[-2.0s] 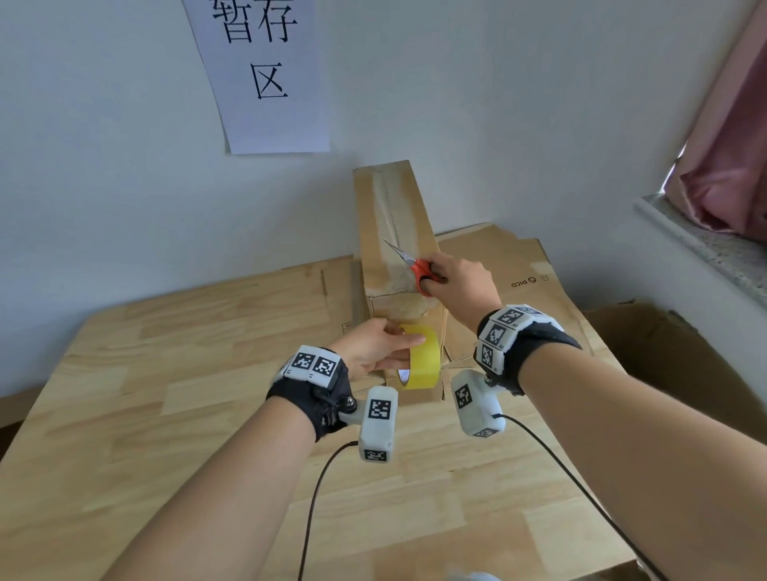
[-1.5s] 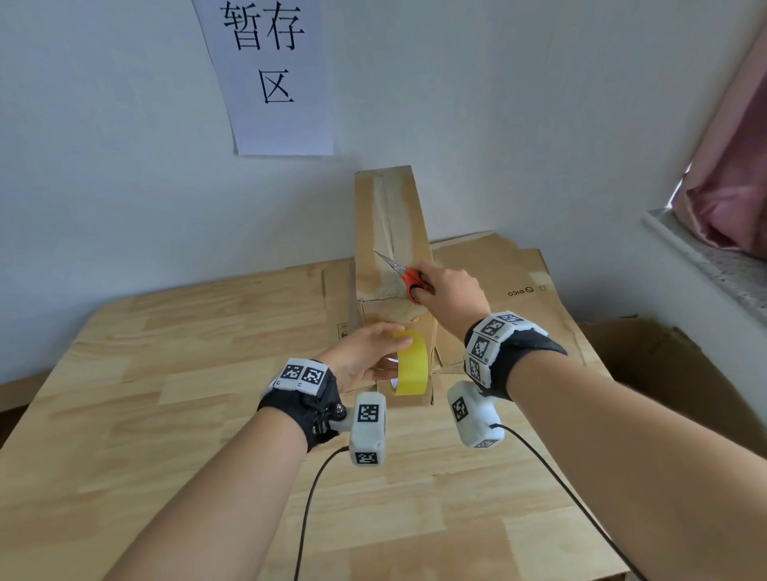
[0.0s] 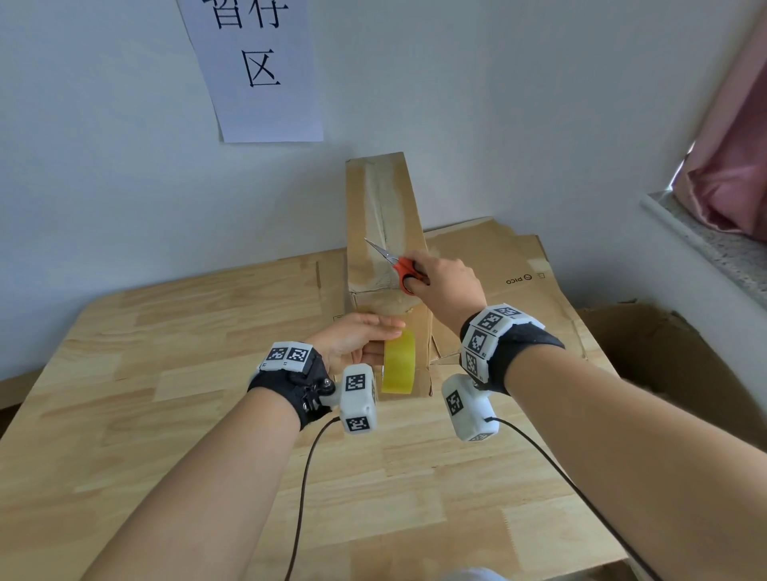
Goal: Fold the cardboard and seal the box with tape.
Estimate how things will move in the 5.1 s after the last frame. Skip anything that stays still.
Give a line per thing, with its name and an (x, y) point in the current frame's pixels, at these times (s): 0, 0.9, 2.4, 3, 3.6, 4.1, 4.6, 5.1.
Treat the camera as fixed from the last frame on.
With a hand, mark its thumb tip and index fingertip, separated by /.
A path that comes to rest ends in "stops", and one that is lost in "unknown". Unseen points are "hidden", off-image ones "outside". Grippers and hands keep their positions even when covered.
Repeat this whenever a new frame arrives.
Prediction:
yellow tape roll: (397, 362) (406, 364) (401, 357) (395, 360) (384, 388) (377, 397) (451, 366) (559, 381)
red-handled scissors: (399, 264) (433, 252) (430, 323) (428, 325) (491, 363) (483, 409) stops
left hand: (399, 337)/(406, 328) (401, 340)/(413, 335) (405, 329)/(412, 329) (403, 331)/(410, 334) (389, 365)/(396, 362) (382, 376)/(392, 373) (442, 352)/(456, 338) (495, 344)/(498, 318)
right hand: (403, 277)/(399, 262) (434, 260)/(424, 262) (422, 336)/(456, 332) (423, 338)/(448, 341) (490, 376)/(493, 377) (483, 418)/(486, 424) (450, 337)/(445, 335) (546, 346)/(540, 350)

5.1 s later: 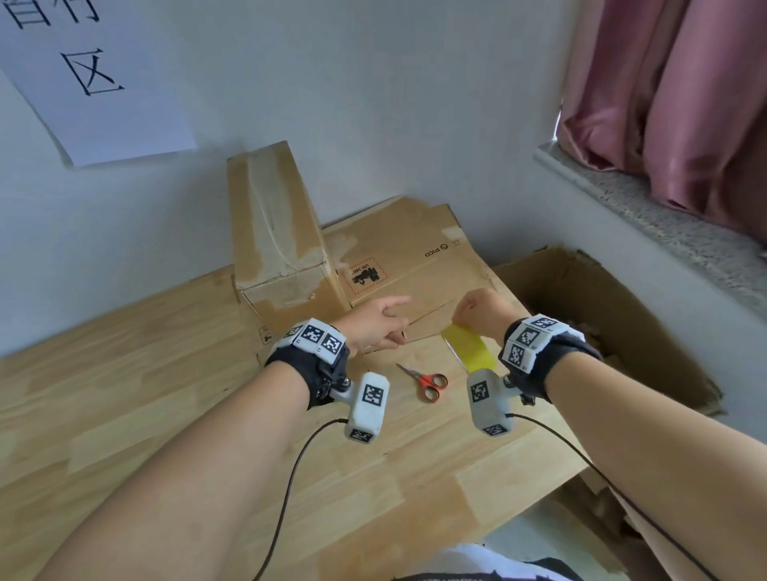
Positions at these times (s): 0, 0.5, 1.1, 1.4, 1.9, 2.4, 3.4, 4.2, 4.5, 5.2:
narrow brown cardboard box: (283, 249) (283, 249) (283, 249) (283, 249) (285, 274) stops
yellow tape roll: (467, 349) (497, 383) (444, 394) stops
left hand: (409, 325)/(410, 298) (403, 334)/(413, 329) (324, 306)/(346, 301) (241, 258)/(261, 246) (262, 279)/(278, 264) (282, 286)/(284, 260) (306, 298)/(285, 278) (304, 297)/(301, 253) (263, 260)/(279, 238) (255, 246)/(270, 225)
right hand: (459, 315)/(455, 320) (500, 364)/(494, 351) (387, 297)/(379, 297) (323, 304)/(314, 309) (294, 302)/(296, 308) (299, 308)/(302, 312) (315, 311)/(321, 319) (302, 264)/(324, 255) (300, 267)/(322, 262) (311, 294)/(329, 287)

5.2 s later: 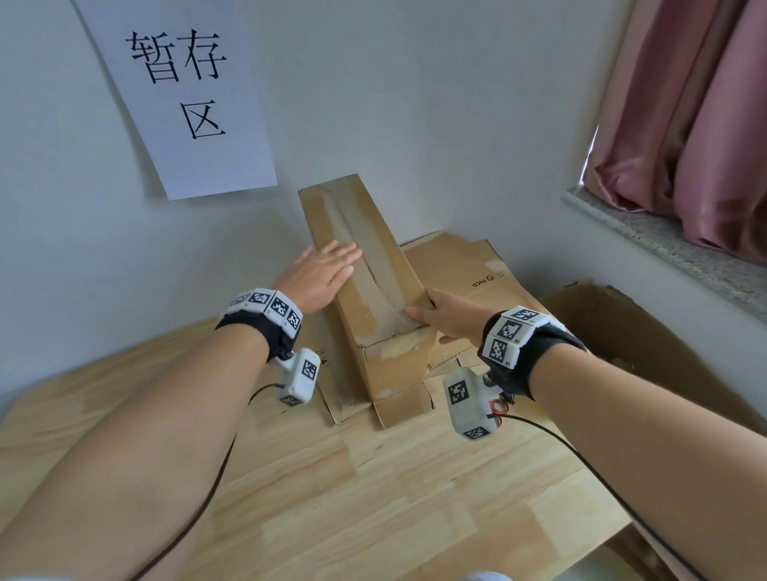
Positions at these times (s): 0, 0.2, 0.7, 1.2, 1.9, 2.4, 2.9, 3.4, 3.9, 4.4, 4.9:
narrow brown cardboard box: (372, 294) (370, 295) (367, 298) (362, 312) (355, 360) (350, 360) (358, 352) (350, 274) (356, 229) (354, 258) (355, 291)
left hand: (351, 266)/(359, 249) (346, 253)/(347, 231) (369, 301)/(387, 280) (314, 233)/(303, 210) (336, 352)/(312, 287) (315, 322)/(306, 283) (259, 277)/(245, 280) (248, 273)/(243, 301) (265, 246)/(253, 251) (326, 242)/(350, 230) (351, 302)/(352, 276)
right hand: (406, 310)/(414, 306) (410, 315)/(417, 306) (416, 332)/(421, 317) (452, 317)/(445, 298) (368, 357)/(415, 284) (363, 379)/(362, 288) (372, 369)/(375, 281) (392, 282)/(421, 224) (427, 270)/(463, 225) (492, 266)/(498, 252) (453, 232)/(437, 216)

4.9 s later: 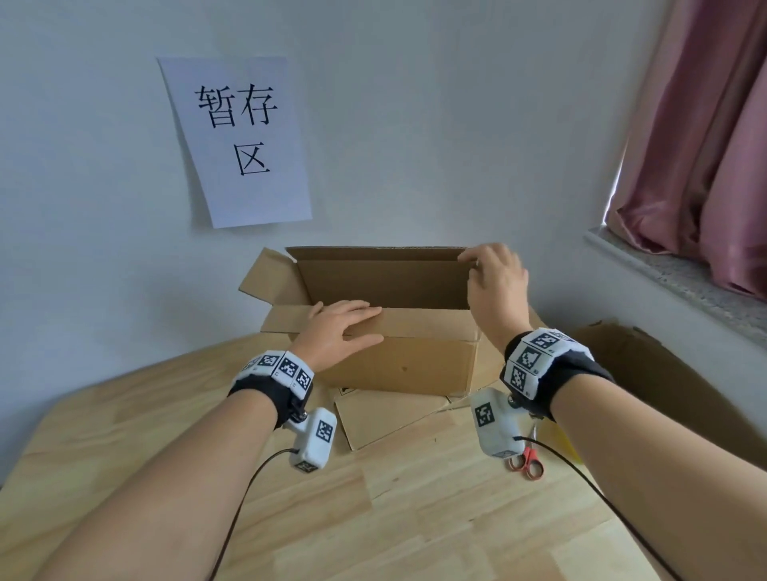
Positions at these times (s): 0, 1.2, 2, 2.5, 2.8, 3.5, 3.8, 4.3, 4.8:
narrow brown cardboard box: (383, 321) (383, 334) (379, 316) (293, 310) (210, 335) (164, 326) stops
left hand: (378, 331)/(380, 307) (378, 297)/(398, 266) (420, 337)/(420, 305) (316, 326)/(318, 316) (231, 340)/(235, 334) (181, 337)/(193, 290) (204, 343)/(236, 299) (315, 387)/(325, 381) (344, 392)/(336, 394)
right hand: (480, 271)/(465, 255) (493, 345)/(493, 345) (488, 320)/(488, 326) (434, 285)/(435, 293) (372, 309)/(375, 315) (345, 307)/(349, 316) (377, 318)/(380, 326) (498, 332)/(489, 350) (510, 351)/(498, 370)

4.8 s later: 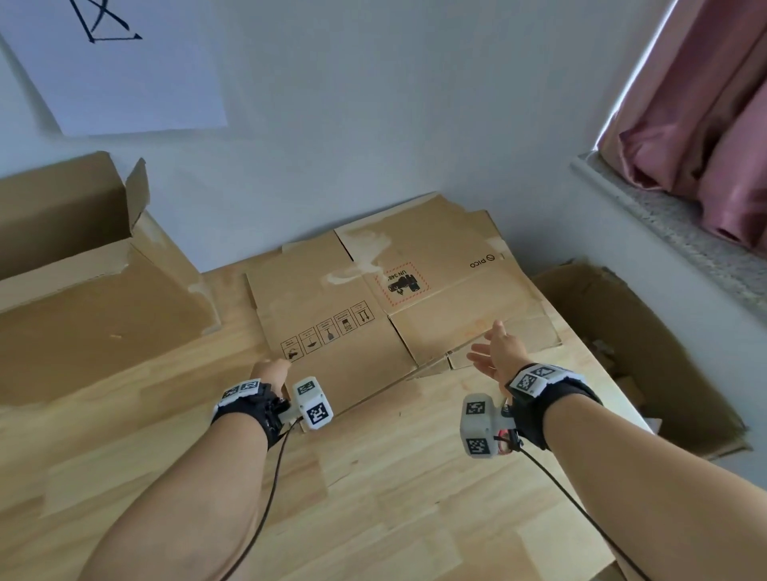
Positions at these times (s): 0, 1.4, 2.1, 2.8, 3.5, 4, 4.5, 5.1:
PICO printed cardboard box: (386, 297) (409, 212) (391, 261) (378, 267) (358, 247) (414, 248) (448, 234) (452, 257)
left hand: (292, 366)/(283, 364) (204, 209)/(253, 191) (204, 239)/(193, 235) (218, 266)/(220, 265) (207, 271)/(231, 308) (247, 296)/(261, 315) (259, 322)/(230, 330) (305, 239)/(285, 211)
right hand: (494, 320)/(476, 339) (456, 188)/(455, 178) (470, 172)/(466, 113) (502, 271)/(513, 237) (495, 312)/(508, 313) (525, 310)/(521, 322) (563, 305)/(557, 297) (554, 273)/(554, 266)

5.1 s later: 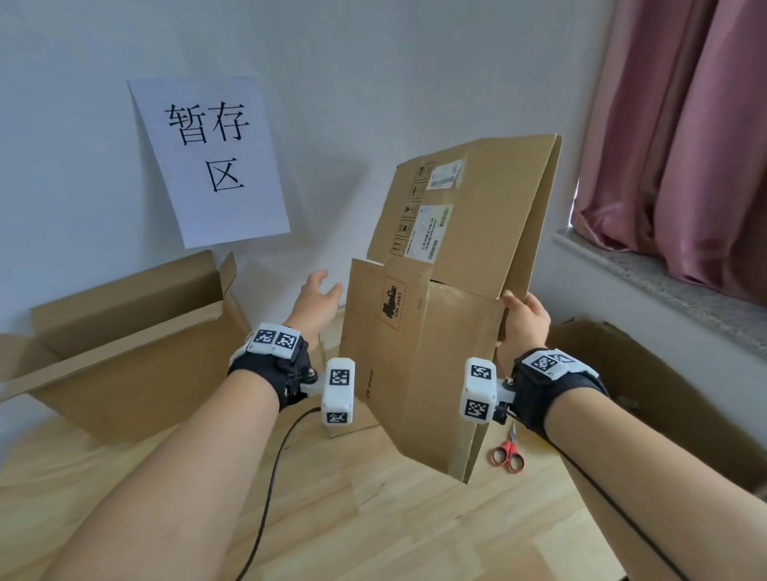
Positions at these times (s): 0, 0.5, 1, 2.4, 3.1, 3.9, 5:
PICO printed cardboard box: (443, 300) (441, 293) (402, 296) (387, 291) (374, 333) (367, 336) (355, 334)
left hand: (340, 281)/(327, 269) (394, 238)/(374, 217) (385, 224)/(372, 184) (278, 254)/(271, 237) (259, 301)/(265, 311) (365, 347)/(342, 354) (354, 348)/(325, 351)
right hand: (500, 292)/(506, 291) (498, 282)/(496, 277) (476, 261)/(477, 254) (506, 277)/(511, 279) (465, 278)/(475, 284) (464, 289)/(463, 304) (453, 302)/(451, 316)

